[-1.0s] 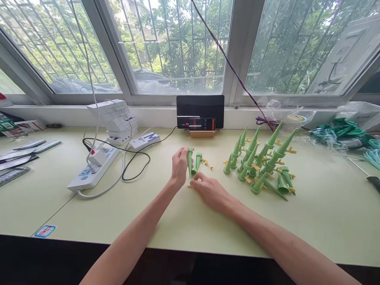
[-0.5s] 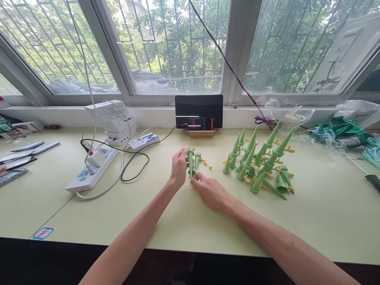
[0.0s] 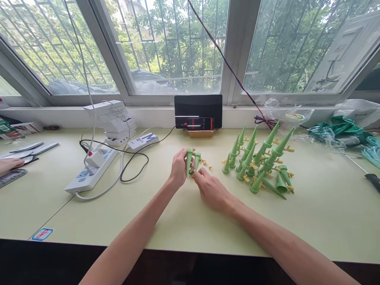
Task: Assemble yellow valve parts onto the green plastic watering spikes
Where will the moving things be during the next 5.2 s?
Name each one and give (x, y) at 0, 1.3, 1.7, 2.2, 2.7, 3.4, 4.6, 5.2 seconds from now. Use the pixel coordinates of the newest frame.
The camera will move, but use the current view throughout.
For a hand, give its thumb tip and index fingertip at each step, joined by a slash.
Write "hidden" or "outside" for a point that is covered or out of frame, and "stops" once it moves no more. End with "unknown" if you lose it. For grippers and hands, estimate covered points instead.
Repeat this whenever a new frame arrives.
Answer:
green plastic watering spike: (189, 161) (198, 166) (198, 167) (201, 168) (200, 169) (199, 170) (203, 168) (202, 168)
yellow valve body: (193, 177) (205, 161) (205, 162) (207, 162) stops
left hand: (189, 149)/(194, 151) (201, 152)/(200, 158) (203, 152)/(201, 160) (203, 153)/(202, 159) (203, 154)/(201, 162) (205, 155)/(203, 162) (209, 158)/(205, 158) (208, 157)/(205, 159)
right hand: (200, 182)/(193, 183) (211, 162)/(206, 163) (209, 162)/(206, 163) (210, 162)/(208, 163) (209, 163)/(208, 165) (209, 162)/(210, 173) (212, 159)/(213, 171) (210, 161)/(210, 168)

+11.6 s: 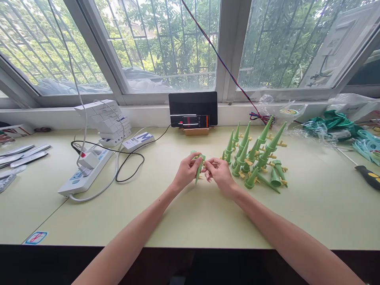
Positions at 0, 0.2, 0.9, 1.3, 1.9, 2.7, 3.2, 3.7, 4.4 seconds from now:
green plastic watering spike: (199, 169) (199, 168) (199, 168) (199, 168) (199, 169) (204, 174) (204, 177) (202, 179) hidden
left hand: (204, 158)/(203, 159) (205, 158)/(204, 159) (204, 157)/(204, 160) (205, 157)/(204, 159) (205, 158)/(204, 159) (197, 151)/(198, 156) stops
right hand: (203, 160)/(206, 167) (203, 160)/(207, 167) (204, 161)/(206, 170) (202, 161)/(206, 168) (202, 160)/(207, 167) (208, 164)/(210, 172) (208, 168)/(208, 173) (208, 170)/(207, 174) (192, 182)/(188, 181)

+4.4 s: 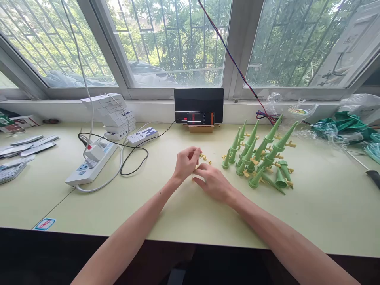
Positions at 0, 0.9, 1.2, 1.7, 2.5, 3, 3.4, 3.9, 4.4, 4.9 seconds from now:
small yellow valve cap: hidden (195, 177) (206, 159) (208, 155) (205, 158) (207, 157) (205, 157) (209, 156) stops
left hand: (202, 149)/(202, 156) (202, 149)/(203, 157) (203, 150)/(204, 158) (208, 155)/(206, 157) (207, 154)/(205, 159) (207, 154)/(205, 159) (206, 153)/(204, 160) (204, 150)/(202, 158) (207, 161)/(206, 163) (207, 166)/(204, 169)
right hand: (195, 178)/(191, 178) (196, 180)/(194, 184) (205, 165)/(201, 164) (209, 157)/(208, 159) (204, 159)/(206, 164) (207, 157)/(206, 162) (205, 159)/(206, 161) (208, 158)/(208, 160) (212, 155)/(213, 157) (211, 156)/(212, 158)

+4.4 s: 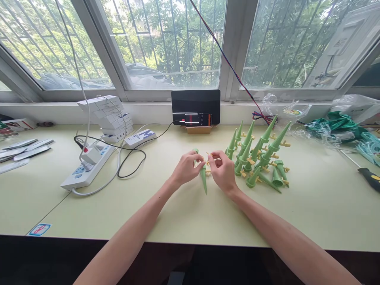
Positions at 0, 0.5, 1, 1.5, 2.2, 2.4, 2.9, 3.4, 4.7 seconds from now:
green plastic watering spike: (204, 177) (203, 177) (203, 175) (198, 167) stops
yellow valve body: (208, 173) (208, 173) (207, 170) (203, 160) (203, 158) (203, 159) stops
left hand: (205, 162)/(204, 164) (205, 167)/(202, 170) (205, 165)/(203, 167) (201, 157)/(200, 158) (200, 154)/(199, 155) (200, 154)/(199, 155) (201, 155)/(200, 156) (205, 157)/(201, 155) (207, 158)/(202, 155)
right hand: (209, 156)/(210, 158) (209, 156)/(209, 159) (209, 157)/(209, 159) (210, 156)/(209, 157) (208, 158)/(206, 160) (207, 158)/(206, 161) (206, 158)/(205, 162) (206, 158)/(205, 163) (206, 156)/(208, 166)

